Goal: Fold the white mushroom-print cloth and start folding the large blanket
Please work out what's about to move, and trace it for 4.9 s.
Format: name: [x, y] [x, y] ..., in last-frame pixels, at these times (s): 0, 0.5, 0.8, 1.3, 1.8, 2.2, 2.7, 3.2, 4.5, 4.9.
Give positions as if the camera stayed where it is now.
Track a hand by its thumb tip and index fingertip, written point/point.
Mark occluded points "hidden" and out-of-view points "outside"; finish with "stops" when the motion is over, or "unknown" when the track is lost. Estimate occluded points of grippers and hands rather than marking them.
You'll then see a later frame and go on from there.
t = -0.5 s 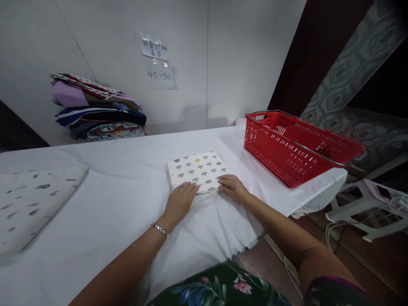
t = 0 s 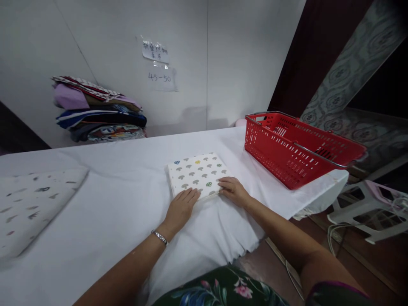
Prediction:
left hand: [190, 200]/[201, 193] [196, 201]/[201, 192] [195, 200]/[200, 193] [197, 201]/[201, 192] [198, 198]/[200, 192] [196, 198]/[200, 192] [201, 200]/[201, 192] [199, 199]/[201, 194] [181, 203]/[188, 196] [182, 204]/[189, 197]
right hand: [220, 191]/[217, 185] [221, 192]/[217, 185] [220, 194]/[217, 185] [219, 194]/[216, 184] [217, 193]/[216, 184] [216, 192]/[215, 184] [216, 191]/[213, 185] [216, 192]/[213, 186] [223, 185]/[224, 172] [197, 179]/[194, 167]

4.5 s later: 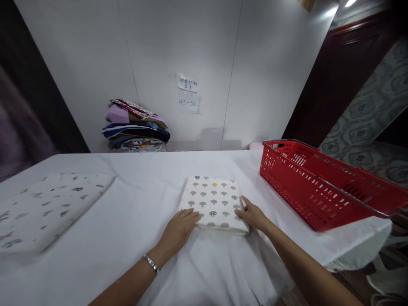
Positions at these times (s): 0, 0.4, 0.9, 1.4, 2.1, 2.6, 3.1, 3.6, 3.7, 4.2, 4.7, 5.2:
folded white mushroom-print cloth: [214, 202] [210, 204] [211, 204] [213, 204] [212, 203] [212, 200] [214, 201] [213, 200] [213, 199] [215, 211] [208, 219] [204, 217]
left hand: [193, 224]/[200, 218] [193, 225]/[201, 218] [193, 225]/[202, 218] [192, 225]/[202, 218] [192, 229]/[201, 216] [203, 225]/[211, 206] [188, 224]/[203, 206] [178, 211]/[192, 194] [176, 206]/[191, 190] [180, 192]/[197, 163] [187, 193]/[187, 180] [183, 195]/[184, 189]
right hand: [237, 211]/[239, 196] [211, 200]/[209, 186] [218, 194]/[219, 185] [233, 195]/[237, 192] [237, 211]/[235, 205] [239, 204]/[245, 198] [241, 205]/[242, 195] [239, 226]/[233, 200] [236, 228]/[232, 197] [253, 187]/[249, 189] [221, 175]/[223, 177] [211, 180]/[212, 177]

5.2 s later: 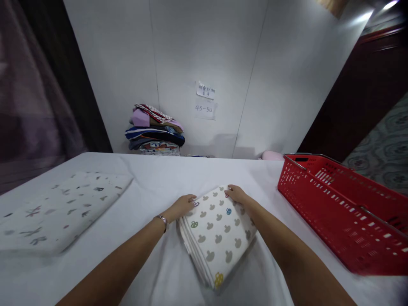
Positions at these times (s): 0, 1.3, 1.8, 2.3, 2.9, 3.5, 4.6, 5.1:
left hand: [197, 206]/[198, 199] [187, 208]/[185, 206] [186, 208]/[184, 206] [184, 219]/[193, 219] [181, 224]/[191, 223] [181, 223]/[187, 224] [179, 226]/[179, 229] [177, 226]/[184, 226]
right hand: [225, 191]/[226, 188] [201, 240]/[201, 241] [201, 240]/[197, 245] [200, 238]/[196, 243] [198, 251]/[196, 247] [198, 248]/[194, 250] [199, 257]/[190, 249] [194, 259]/[187, 252]

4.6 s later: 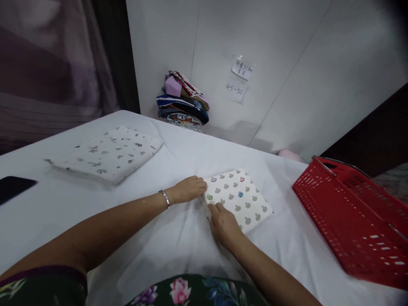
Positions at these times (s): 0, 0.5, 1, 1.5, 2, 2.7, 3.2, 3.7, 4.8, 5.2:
left hand: [203, 190]/[202, 193] [199, 190]/[205, 192] [215, 196]/[220, 190] [225, 199]/[225, 186] [227, 203]/[226, 189] [225, 203]/[223, 188] [225, 203]/[222, 188] [224, 203]/[222, 188] [224, 202]/[217, 186] [222, 200]/[217, 186]
right hand: [217, 217]/[209, 210] [213, 218]/[207, 212] [212, 223]/[205, 216] [209, 242]/[206, 235] [240, 223]/[232, 211] [231, 178]/[234, 169] [237, 173]/[240, 167] [238, 170]/[241, 176] [221, 184]/[224, 172] [228, 199]/[226, 188]

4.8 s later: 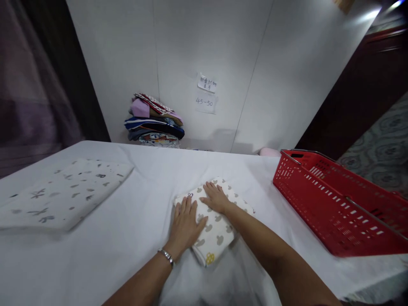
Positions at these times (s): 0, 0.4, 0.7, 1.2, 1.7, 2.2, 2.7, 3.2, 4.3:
folded white mushroom-print cloth: [212, 218] [212, 217] [212, 215] [214, 217] [214, 218] [218, 218] [221, 223] stops
left hand: [205, 218]/[197, 202] [203, 217]/[197, 202] [203, 216]/[197, 202] [202, 216]/[197, 202] [203, 216]/[197, 202] [205, 218]/[200, 204] [191, 200]/[185, 197] [191, 199]/[188, 198] [189, 199]/[188, 194]
right hand: [201, 199]/[204, 186] [209, 214]/[206, 202] [213, 218]/[212, 206] [198, 250]/[203, 222] [220, 238]/[216, 220] [239, 205]/[241, 208] [243, 206]/[247, 198] [236, 204]/[237, 195] [236, 204]/[237, 195]

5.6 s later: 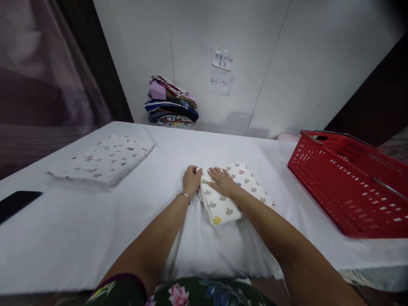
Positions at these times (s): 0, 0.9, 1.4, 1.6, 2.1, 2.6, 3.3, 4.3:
folded white mushroom-print cloth: [231, 192] [227, 192] [227, 194] [228, 195] [224, 173] [215, 177] [216, 179] [215, 180]
left hand: [201, 169]/[198, 169] [201, 170]/[201, 169] [201, 174]/[202, 169] [200, 175]/[204, 174] [192, 154]/[197, 150] [189, 197]/[201, 188] [196, 202]/[198, 195] [230, 194]/[236, 194]
right hand: [208, 183]/[207, 172] [243, 174]/[245, 167] [234, 164]/[236, 162] [237, 161]/[237, 153] [252, 146]/[247, 126] [244, 193]/[237, 184] [252, 197]/[249, 192] [250, 199]/[245, 193]

